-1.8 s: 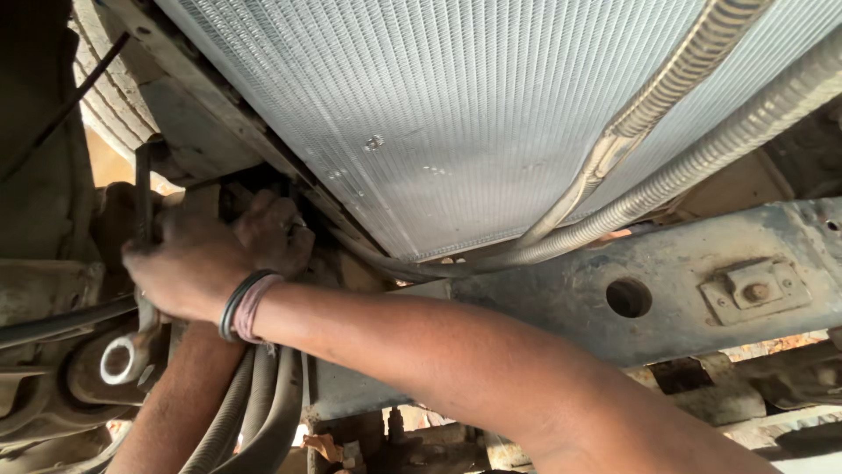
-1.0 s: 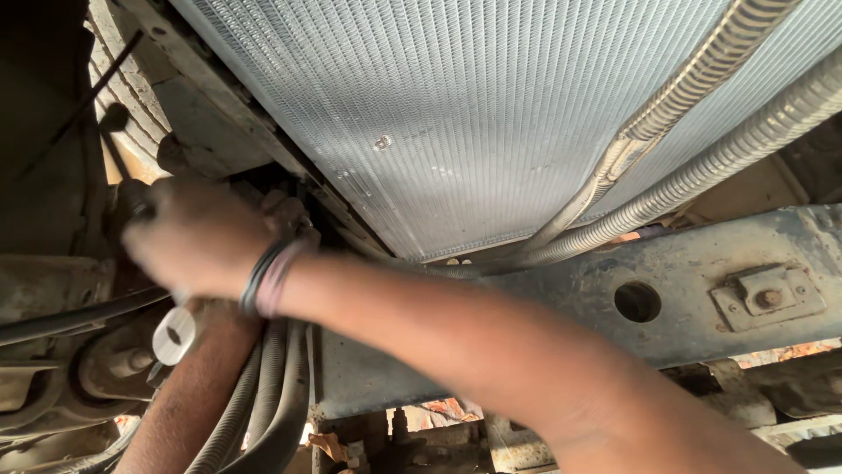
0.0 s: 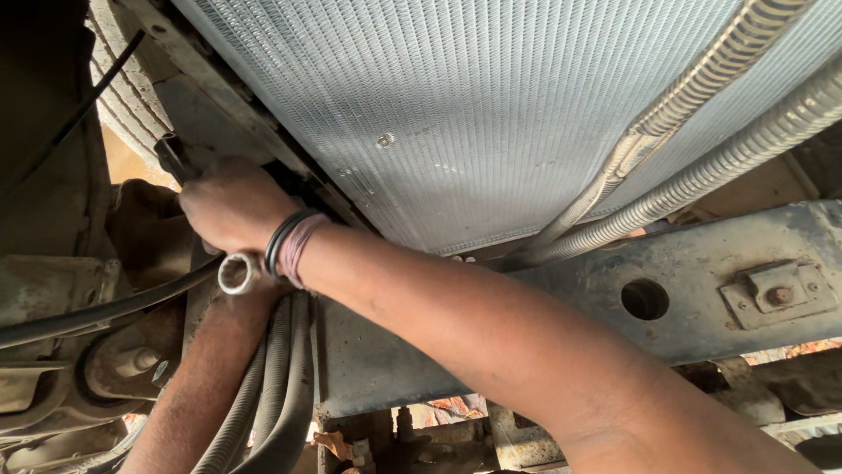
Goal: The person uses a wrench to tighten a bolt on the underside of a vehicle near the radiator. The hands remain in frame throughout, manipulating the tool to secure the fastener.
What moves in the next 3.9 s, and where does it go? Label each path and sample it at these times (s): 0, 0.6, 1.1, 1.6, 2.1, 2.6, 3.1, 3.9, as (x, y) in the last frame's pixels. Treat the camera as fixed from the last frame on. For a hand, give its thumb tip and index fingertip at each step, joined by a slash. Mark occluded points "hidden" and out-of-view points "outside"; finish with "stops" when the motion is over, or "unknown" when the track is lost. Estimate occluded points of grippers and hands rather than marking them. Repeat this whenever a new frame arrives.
long metal ring wrench: (204, 211) (137, 266) (140, 260) (202, 202) (222, 176) (204, 213) (149, 262) (113, 244)
left hand: (281, 214)/(281, 222) (311, 229)/(297, 219) (308, 227)/(299, 214) (311, 227)/(302, 222) (313, 223)/(304, 217) (284, 215)/(270, 216) (311, 223)/(298, 211) (291, 209)/(272, 196)
right hand: (207, 223)/(216, 225) (144, 272)/(172, 295) (129, 257)/(149, 284) (192, 192)/(201, 216) (201, 160)/(220, 180) (217, 214)/(224, 216) (148, 267)/(165, 271) (96, 232)/(114, 269)

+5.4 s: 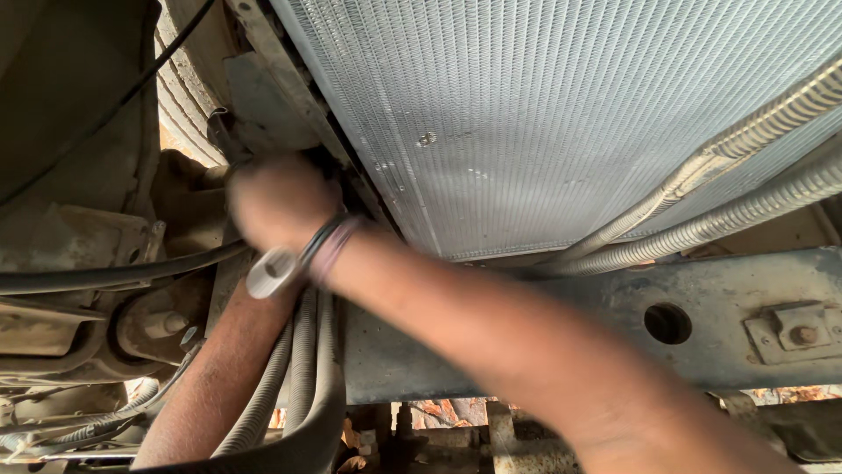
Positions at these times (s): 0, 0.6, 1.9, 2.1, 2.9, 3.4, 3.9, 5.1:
long metal ring wrench: (247, 198) (173, 204) (196, 234) (194, 225) (279, 176) (271, 167) (261, 191) (270, 181)
left hand: (311, 203)/(299, 201) (343, 220)/(333, 201) (346, 216)/(336, 195) (344, 215)/(336, 197) (336, 223)/(327, 224) (345, 224)/(336, 217) (304, 204)/(283, 197) (337, 212)/(334, 208)
right hand: (226, 196)/(238, 211) (167, 230)/(185, 233) (176, 225)/(206, 251) (193, 225)/(196, 242) (263, 161)/(269, 185) (259, 143)/(256, 160) (254, 205)/(266, 211) (261, 162)/(268, 184)

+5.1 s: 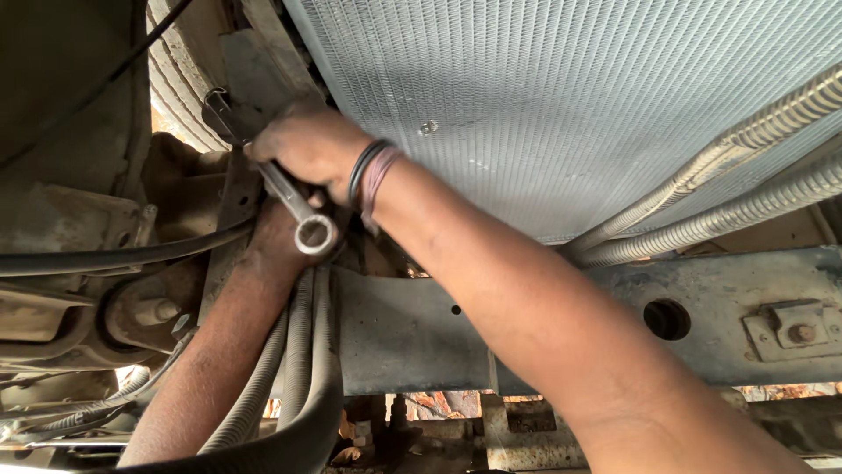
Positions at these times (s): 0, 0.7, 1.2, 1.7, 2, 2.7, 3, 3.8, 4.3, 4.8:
long metal ring wrench: (262, 166) (182, 216) (190, 219) (271, 134) (256, 160) (210, 205) (181, 214) (262, 142) (263, 149) (254, 175)
left hand: (331, 201)/(328, 196) (338, 208)/(330, 192) (338, 218)/(330, 193) (342, 205)/(330, 199) (342, 199)/(327, 193) (335, 206)/(323, 186) (343, 207)/(334, 177) (343, 203)/(329, 192) stops
right hand: (253, 145)/(260, 169) (160, 213)/(193, 255) (193, 224)/(207, 231) (263, 118)/(258, 138) (249, 151)/(254, 176) (171, 189)/(192, 232) (159, 209)/(192, 249) (256, 126)/(252, 145) (253, 147)/(259, 158) (258, 162)/(271, 189)

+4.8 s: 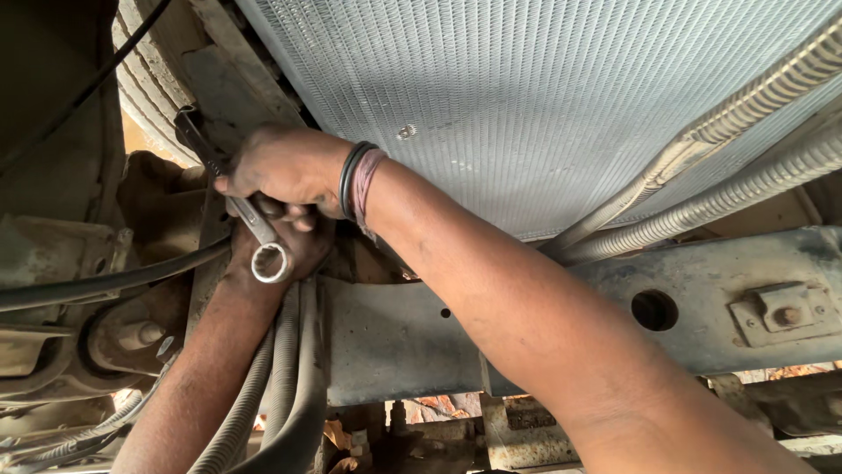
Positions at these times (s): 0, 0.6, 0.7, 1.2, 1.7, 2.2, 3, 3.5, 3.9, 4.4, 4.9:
long metal ring wrench: (232, 192) (161, 238) (163, 239) (183, 233) (234, 172) (218, 196) (169, 233) (171, 238) (165, 234) (162, 238) (170, 236)
left hand: (322, 214)/(311, 209) (336, 226)/(313, 201) (337, 225)/(311, 201) (321, 214)/(305, 184) (317, 207)/(310, 203) (312, 216)/(306, 209) (322, 217)/(304, 197) (327, 223)/(304, 204) (332, 229)/(306, 212) (332, 237)/(305, 220) (345, 221)/(324, 208)
right hand: (235, 179)/(249, 206) (163, 238)/(177, 256) (157, 238)/(172, 250) (177, 248)/(199, 252) (235, 154)/(232, 173) (219, 190)/(226, 210) (145, 230)/(161, 253) (167, 253)/(184, 258) (166, 257)/(182, 265) (171, 255)/(180, 261) (176, 252)/(190, 258)

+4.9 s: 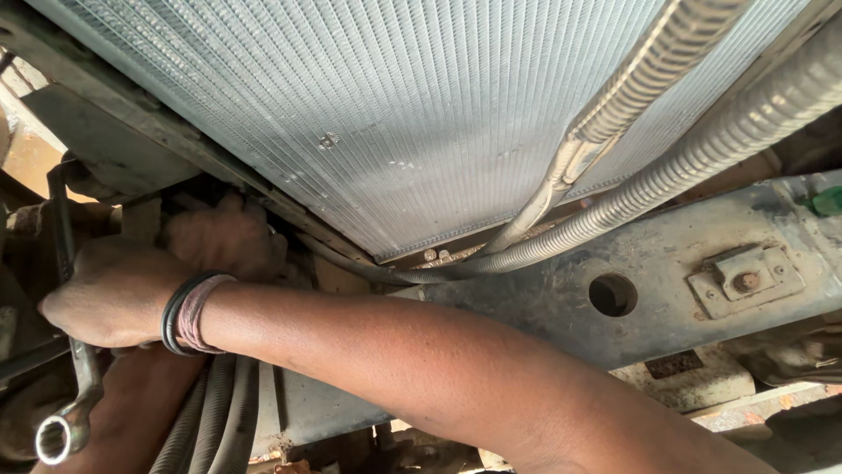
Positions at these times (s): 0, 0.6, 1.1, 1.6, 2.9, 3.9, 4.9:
long metal ring wrench: (72, 300) (53, 316) (64, 305) (64, 307) (120, 256) (15, 305) (118, 248)
left hand: (279, 246)/(255, 234) (274, 237)/(258, 218) (261, 257)/(249, 243) (258, 269)/(241, 231) (262, 236)/(266, 236) (259, 247)/(250, 225) (259, 232)/(253, 257)
right hand: (83, 316)/(103, 319) (44, 323)/(69, 350) (60, 319)/(100, 349) (58, 309)/(90, 333) (137, 251)/(174, 278) outside/(55, 353) (110, 236)/(157, 265)

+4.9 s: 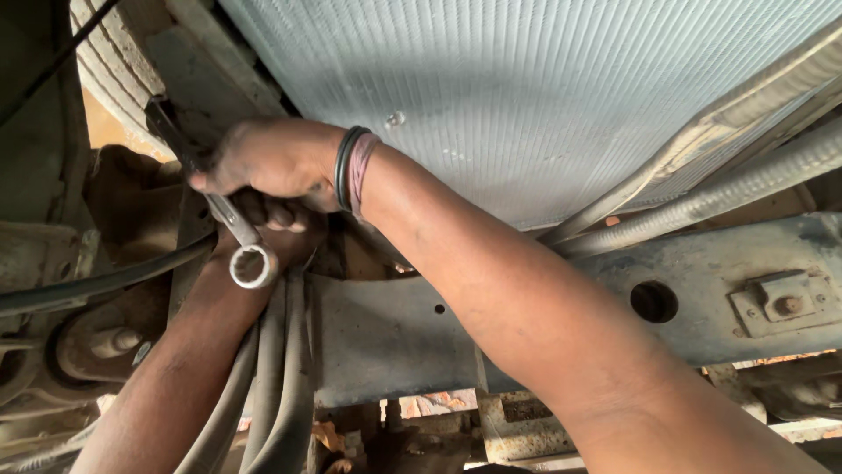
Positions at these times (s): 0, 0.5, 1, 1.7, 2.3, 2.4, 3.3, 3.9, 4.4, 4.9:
long metal ring wrench: (208, 190) (134, 241) (98, 242) (216, 178) (121, 236) (132, 221) (189, 204) (140, 239) (187, 227) (152, 236)
left hand: (316, 200)/(305, 224) (312, 206)/(304, 184) (326, 208)/(310, 192) (319, 202)/(311, 187) (315, 224)/(304, 199) (309, 225)/(296, 202) (279, 200)/(257, 197) (318, 204)/(302, 197) (278, 172)/(251, 214) (318, 221)/(303, 195)
right hand: (203, 177)/(237, 212) (135, 223)/(143, 257) (94, 244)/(137, 277) (216, 166)/(222, 193) (112, 238)/(137, 250) (134, 250)/(162, 250) (184, 225)/(202, 238) (137, 245)/(167, 257) (146, 205)/(181, 235) (140, 252)/(135, 252)

